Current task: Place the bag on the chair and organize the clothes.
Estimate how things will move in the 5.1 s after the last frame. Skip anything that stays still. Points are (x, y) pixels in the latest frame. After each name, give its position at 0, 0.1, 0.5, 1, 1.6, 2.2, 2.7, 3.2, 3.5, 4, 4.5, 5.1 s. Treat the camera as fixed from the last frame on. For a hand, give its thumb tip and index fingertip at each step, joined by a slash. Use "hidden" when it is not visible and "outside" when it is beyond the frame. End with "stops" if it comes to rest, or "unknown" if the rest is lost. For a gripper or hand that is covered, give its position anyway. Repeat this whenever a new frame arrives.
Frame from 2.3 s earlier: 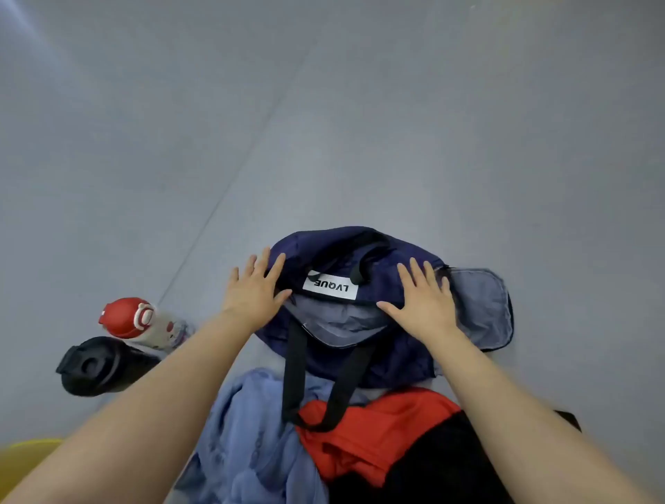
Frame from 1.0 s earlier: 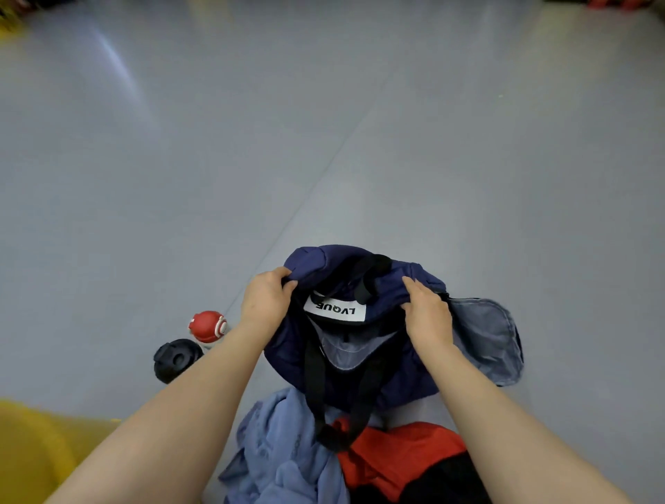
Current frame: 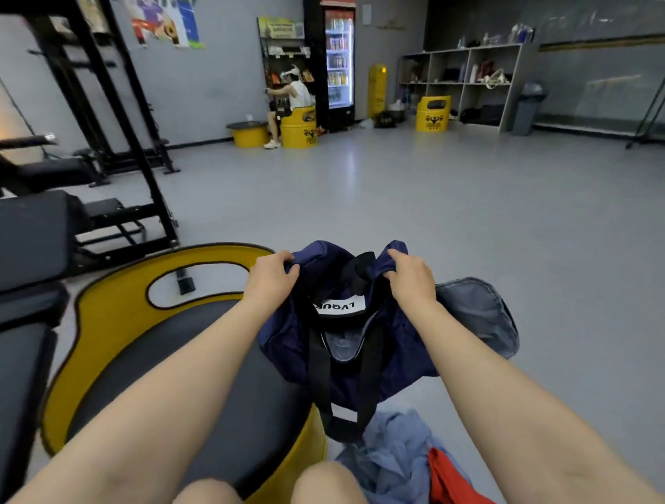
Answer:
navy duffel bag: (351, 322) (323, 328) (189, 356) outside outside outside outside outside stops
left hand: (293, 262)/(293, 264) (260, 269)/(261, 272) (67, 314)/(73, 310) outside outside outside outside outside outside outside outside (190, 414)/(185, 362)
right hand: (392, 270)/(390, 256) (362, 269)/(361, 255) (219, 272)/(213, 260) outside outside outside outside outside outside outside outside (236, 401)/(248, 346)

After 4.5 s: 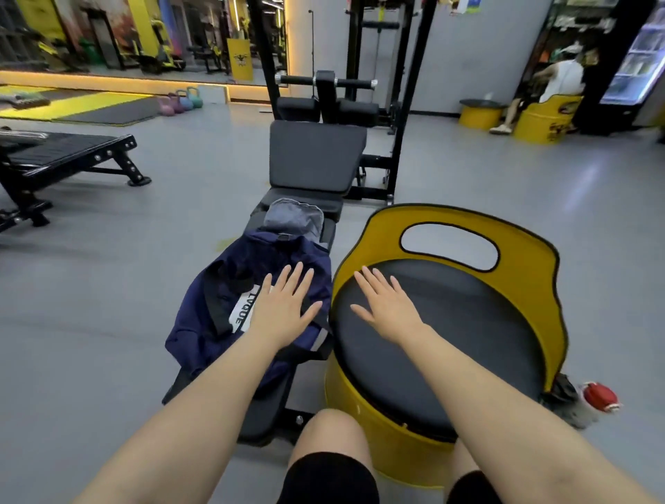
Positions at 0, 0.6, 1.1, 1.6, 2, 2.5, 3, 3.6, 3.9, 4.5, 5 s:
left hand: (320, 297)/(309, 264) (521, 356)/(524, 310) outside (656, 499)/(664, 463) outside/(648, 494) outside (550, 503)/outside outside/(580, 490) outside outside outside
right hand: (351, 302)/(357, 267) (559, 370)/(583, 329) outside outside outside outside outside (593, 485)/(623, 486) outside outside outside

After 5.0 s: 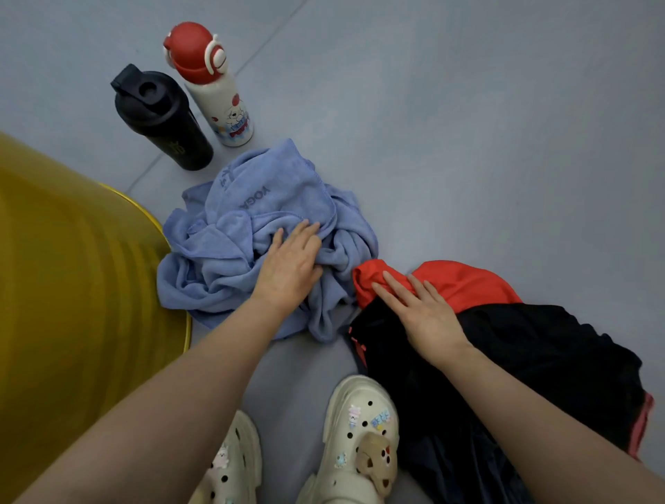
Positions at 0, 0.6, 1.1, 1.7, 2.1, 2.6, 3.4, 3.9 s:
light blue towel: (265, 239) (265, 239) (265, 239) (266, 248) (262, 254) (247, 224) hidden hidden
left hand: (317, 257)/(317, 235) (306, 259)/(281, 210) (233, 223)/(193, 195) (251, 233)/(212, 212) (252, 233)/(230, 221) (235, 196)/(218, 180) unknown
right hand: (425, 342)/(386, 298) (417, 323)/(406, 281) (319, 213)/(345, 187) (261, 219)/(305, 190) (262, 226)/(271, 215) (245, 186)/(265, 162) unknown

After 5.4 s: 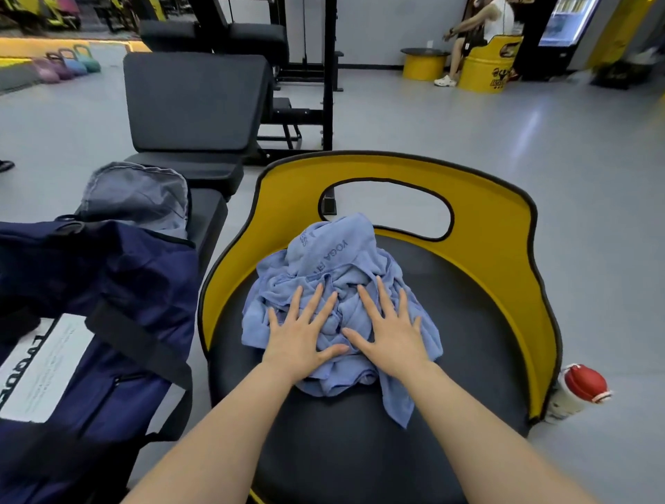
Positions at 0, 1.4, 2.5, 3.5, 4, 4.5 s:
light blue towel: (338, 307) (335, 256) (306, 240) stops
left hand: (351, 348)/(336, 290) (342, 274)/(330, 237) outside outside outside outside
right hand: (343, 329)/(359, 283) (353, 277)/(361, 247) outside outside outside outside

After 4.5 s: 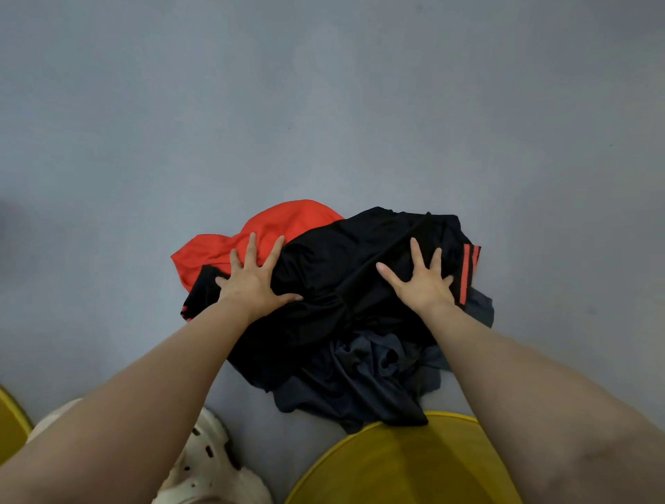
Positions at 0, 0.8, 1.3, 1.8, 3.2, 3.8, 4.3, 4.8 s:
bundle of black, red and grey clothes: (338, 301) (241, 265) (219, 258) (206, 265) hidden hidden hidden outside
left hand: (302, 296)/(280, 232) (198, 267)/(156, 219) (149, 241)/(111, 224) (178, 248)/(149, 233) unknown
right hand: (378, 264)/(415, 238) (231, 231)/(250, 191) (255, 202)/(297, 178) (169, 242)/(205, 203) unknown

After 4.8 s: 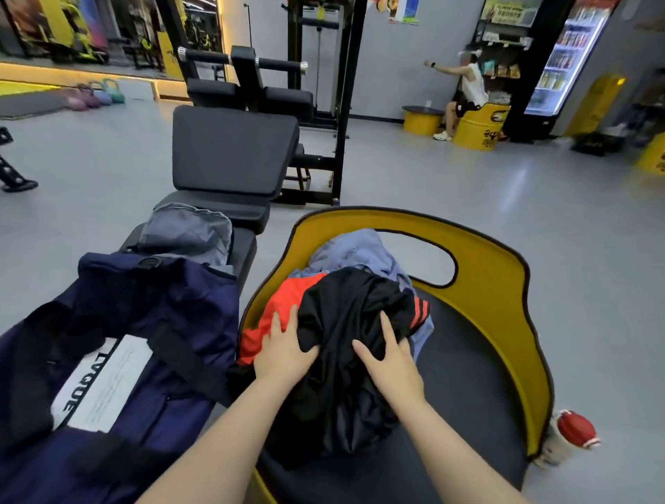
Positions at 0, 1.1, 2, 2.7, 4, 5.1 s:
bundle of black, red and grey clothes: (335, 353) (318, 336) stops
white bottle with red cap: (564, 439) (564, 439) (564, 439) (564, 439) (588, 448) (610, 324)
left hand: (317, 345)/(292, 304) (370, 361)/(367, 316) outside (626, 435)/(624, 400) (579, 437)/(595, 411) (606, 301)/(633, 251)
right hand: (355, 338)/(383, 309) (379, 376)/(388, 333) outside (644, 460)/(662, 424) (598, 442)/(611, 429) (642, 309)/(659, 272)

